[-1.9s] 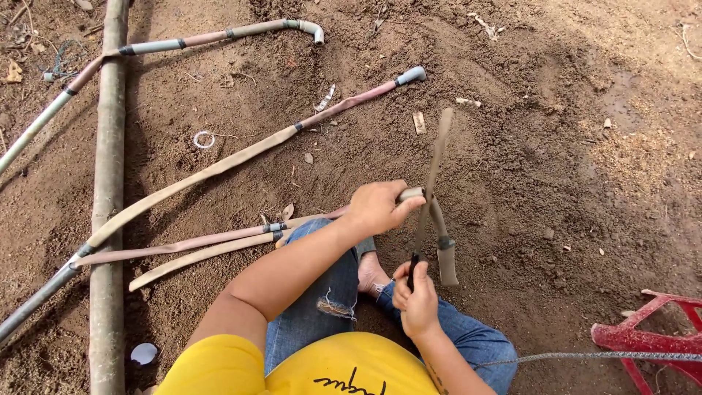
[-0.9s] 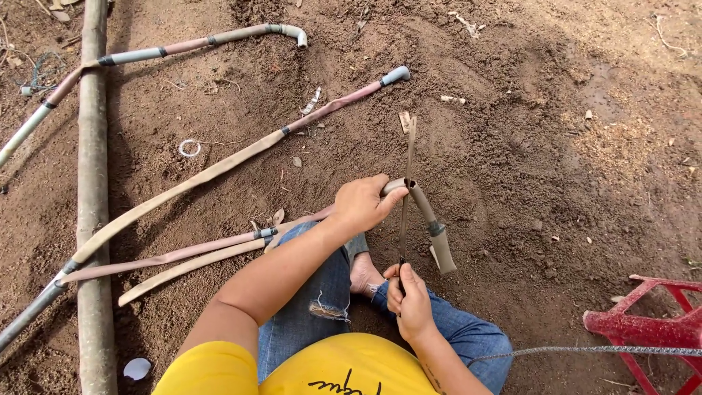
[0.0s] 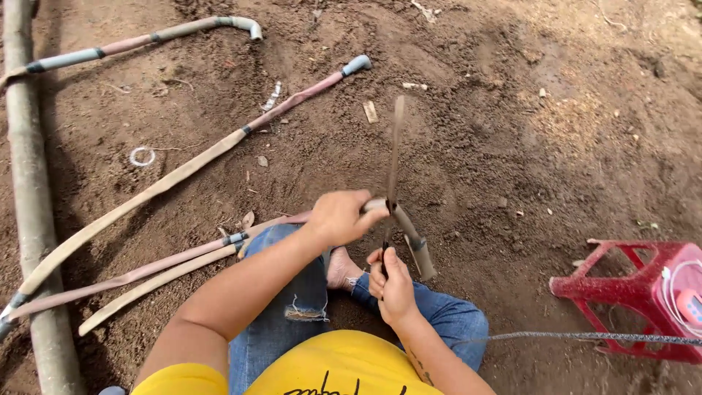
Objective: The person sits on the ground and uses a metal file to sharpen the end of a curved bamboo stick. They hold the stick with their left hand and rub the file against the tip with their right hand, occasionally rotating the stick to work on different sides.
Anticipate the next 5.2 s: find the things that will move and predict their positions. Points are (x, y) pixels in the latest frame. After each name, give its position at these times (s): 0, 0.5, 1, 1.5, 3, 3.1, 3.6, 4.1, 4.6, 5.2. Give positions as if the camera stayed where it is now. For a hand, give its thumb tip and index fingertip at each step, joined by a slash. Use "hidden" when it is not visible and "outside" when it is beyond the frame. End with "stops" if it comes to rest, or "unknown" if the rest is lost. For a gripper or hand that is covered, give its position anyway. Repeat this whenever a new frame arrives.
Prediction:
beige hose-like stick with dark band: (378, 205) (374, 207) (373, 186) (371, 184) (376, 206) (376, 206) (382, 204) (380, 196) (388, 193) (391, 203)
long metal file blade with black handle: (392, 187) (386, 174) (388, 190) (387, 185) (393, 189) (393, 189) (399, 189) (392, 191) (406, 189) (413, 175)
left hand: (384, 212)/(362, 212) (379, 216)/(355, 214) (378, 190)/(372, 189) (378, 187)/(364, 193) (380, 218)/(384, 218) (382, 217)/(388, 217) (380, 210)/(390, 208) (386, 201)/(380, 199) (384, 205)/(379, 200) (387, 213)/(373, 211)
right hand: (394, 247)/(372, 261) (389, 238)/(367, 253) (393, 252)/(373, 264) (393, 253)/(374, 265) (393, 263)/(372, 268) (393, 263)/(371, 268) (399, 260)/(378, 265) (394, 263)/(372, 270) (400, 259)/(379, 264) (410, 235)/(387, 246)

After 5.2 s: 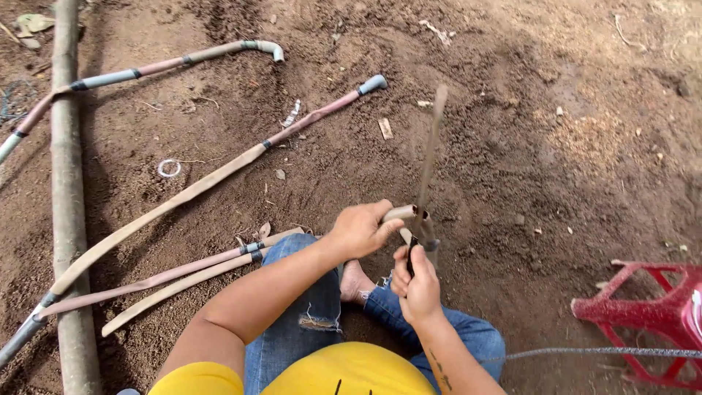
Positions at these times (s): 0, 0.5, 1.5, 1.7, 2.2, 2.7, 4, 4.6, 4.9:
beige hose-like stick with dark band: (403, 213) (366, 185) (351, 176) (348, 172) (352, 187) (352, 198) (349, 192) (352, 182) (354, 183)
long metal file blade with black handle: (424, 187) (384, 222) (390, 246) (376, 248) (382, 249) (381, 255) (371, 235) (380, 231) (381, 233)
left hand: (398, 222)/(385, 221) (369, 193)/(359, 203) (350, 185)/(352, 192) (351, 182)/(351, 187) (351, 201)/(353, 208) (367, 217)/(374, 188) (366, 204)/(373, 195) (357, 200)/(371, 182) (359, 199)/(372, 184)
right hand: (421, 245)/(399, 255) (397, 299)/(384, 314) (407, 320)/(394, 340) (402, 324)/(391, 343) (411, 316)/(397, 335) (401, 333)/(392, 342) (402, 308)/(386, 289) (410, 299)/(396, 276) (415, 300)/(399, 278)

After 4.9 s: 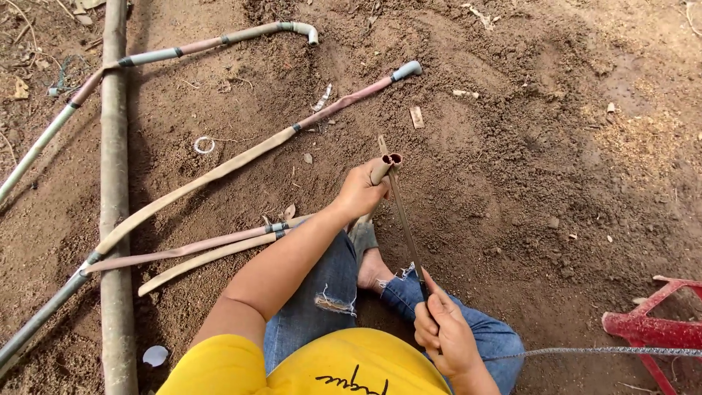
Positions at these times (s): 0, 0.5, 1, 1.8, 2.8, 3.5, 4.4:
beige hose-like stick with dark band: (381, 169) (385, 171) (384, 174) (406, 174) (405, 178) (394, 165) (417, 173)
long metal file blade with black handle: (405, 223) (405, 223) (403, 208) (428, 202) (419, 198) (409, 202) (431, 188)
left hand: (384, 186)/(399, 172) (386, 187)/(406, 171) (387, 188)/(399, 176) (396, 187)/(401, 193) (398, 188)/(389, 195) (395, 177)/(384, 187) (415, 184)/(406, 191)
right hand: (434, 295)/(419, 270) (435, 300)/(421, 276) (432, 282)/(417, 259) (429, 301)/(444, 270) (423, 276)/(412, 252) (420, 276)/(404, 254) (442, 250)/(422, 229)

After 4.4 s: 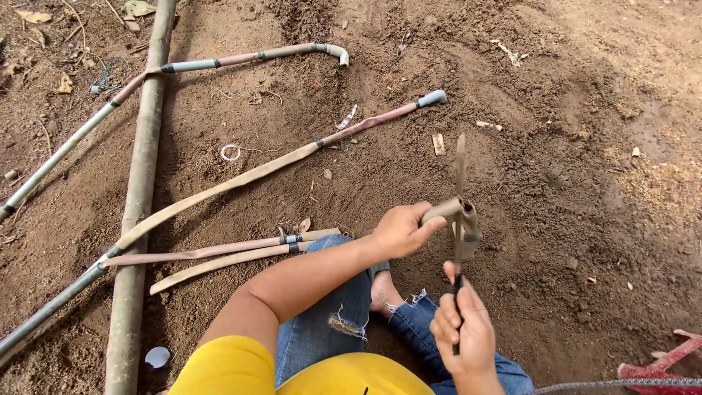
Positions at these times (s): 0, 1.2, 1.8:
beige hose-like stick with dark band: (444, 208) (436, 204) (428, 202)
long metal file blade with black handle: (458, 225) (437, 239) (437, 238)
left hand: (442, 220)/(432, 225) (437, 212)/(432, 208) (444, 212)/(425, 220)
right hand: (465, 288)/(446, 264) (428, 308)/(424, 281) (428, 310)/(424, 283)

